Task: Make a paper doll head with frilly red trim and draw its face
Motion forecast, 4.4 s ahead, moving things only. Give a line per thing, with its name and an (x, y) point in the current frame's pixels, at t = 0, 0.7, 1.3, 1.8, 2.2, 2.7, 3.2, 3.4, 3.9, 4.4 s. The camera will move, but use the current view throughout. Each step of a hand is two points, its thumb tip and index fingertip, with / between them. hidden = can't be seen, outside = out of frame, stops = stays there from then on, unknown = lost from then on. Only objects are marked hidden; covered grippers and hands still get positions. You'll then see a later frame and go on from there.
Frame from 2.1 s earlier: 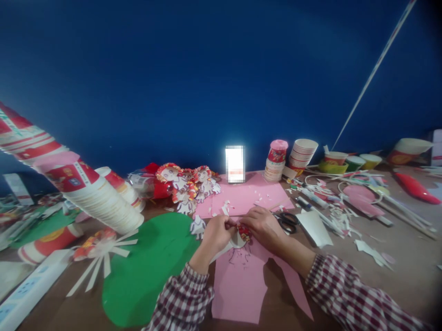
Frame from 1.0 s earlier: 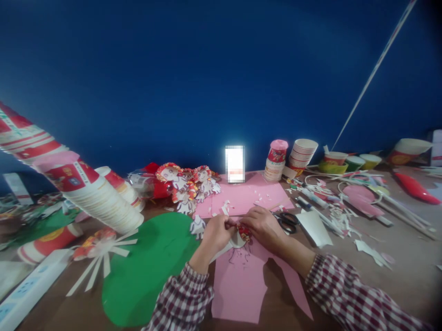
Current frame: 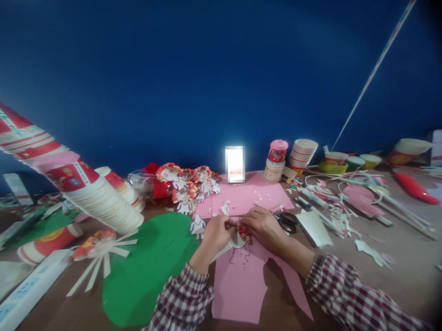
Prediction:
paper doll head with white strips and red curls: (240, 236) (240, 236) (239, 238) (236, 238) (240, 239) (240, 241) (244, 246) stops
thin wooden stick: (257, 215) (257, 215) (262, 213) (265, 214) stops
left hand: (236, 227)/(236, 227) (236, 227)/(236, 227) (235, 228)/(236, 225) (226, 214)/(221, 216) (230, 223)/(229, 222) (233, 224)/(229, 218) (237, 223)/(236, 221) (239, 221)/(236, 217) (234, 215)/(235, 215) (241, 213)/(236, 224)
right hand: (242, 225)/(240, 224) (242, 225)/(240, 223) (250, 216)/(246, 213) (252, 214)/(246, 209) (250, 217)/(245, 212) (250, 217)/(245, 213) (248, 219)/(243, 217) (248, 221)/(241, 217) (250, 216)/(245, 212) (254, 212)/(248, 207)

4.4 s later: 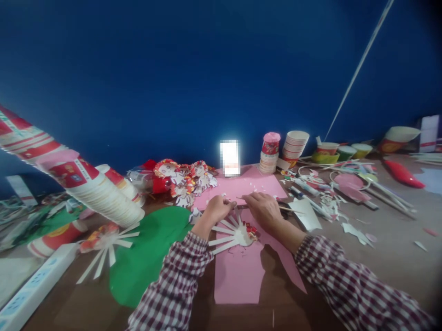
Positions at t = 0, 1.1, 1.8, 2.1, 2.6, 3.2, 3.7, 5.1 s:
left hand: (236, 204)/(232, 214) (240, 206)/(238, 205) (240, 206)/(238, 204) (240, 202)/(239, 205) (238, 201)/(239, 208) (239, 202)/(241, 206) (239, 203)/(241, 206) (238, 202)/(237, 212)

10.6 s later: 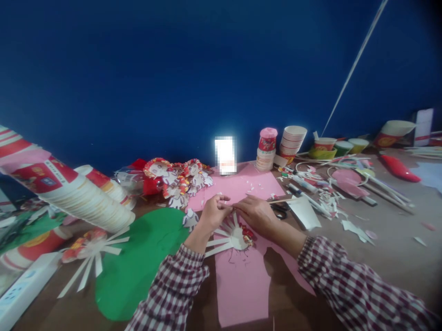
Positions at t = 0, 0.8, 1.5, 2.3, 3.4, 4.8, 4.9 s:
paper doll head with white strips and red curls: (238, 237) (239, 237) (238, 234) (236, 231) (235, 230) stops
thin wooden stick: (260, 203) (259, 202) (259, 205) (261, 205) (263, 208) stops
left hand: (232, 209)/(230, 199) (237, 207)/(232, 200) (236, 210)/(230, 200) (236, 209)/(238, 210) (232, 212)/(237, 210) (234, 209)/(233, 216) (234, 209)/(234, 215)

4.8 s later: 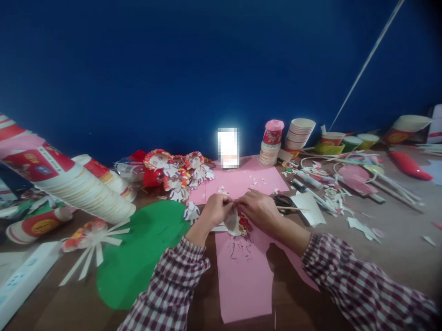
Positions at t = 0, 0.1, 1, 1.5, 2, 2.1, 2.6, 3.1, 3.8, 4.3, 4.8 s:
paper doll head with white strips and red curls: (235, 222) (235, 222) (236, 220) (236, 221) (235, 220) (234, 219) (233, 211) (231, 209) (237, 208) (238, 210) (238, 212)
thin wooden stick: (267, 206) (267, 206) (269, 206) (268, 206) (266, 203) (263, 201) (258, 183) (252, 179) (259, 183) (264, 188) (265, 193)
left hand: (236, 203)/(235, 211) (236, 203)/(236, 209) (237, 201)/(241, 203) (234, 204)/(234, 210) (233, 204)/(235, 207) (230, 204)/(234, 206) (229, 198)/(230, 197) (229, 195)/(229, 196) (231, 196)/(233, 196) stops
right hand: (240, 203)/(238, 204) (239, 203)/(237, 203) (241, 204)/(241, 205) (240, 205)/(236, 203) (239, 203)/(236, 202) (239, 202)/(237, 201) (239, 201)/(238, 199) (235, 215)/(230, 199) (237, 204)/(238, 196) (246, 196)/(238, 190) (243, 201)/(234, 196)

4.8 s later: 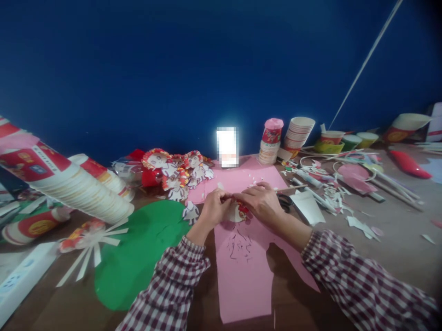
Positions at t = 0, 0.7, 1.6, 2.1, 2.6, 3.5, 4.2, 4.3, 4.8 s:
left hand: (231, 199)/(234, 197) (235, 199)/(237, 198) (234, 199)/(235, 203) (236, 204)/(236, 203) (233, 204)/(236, 202) (235, 201)/(237, 205) (232, 206)/(232, 208) (233, 207)/(232, 209) (235, 210)/(231, 211)

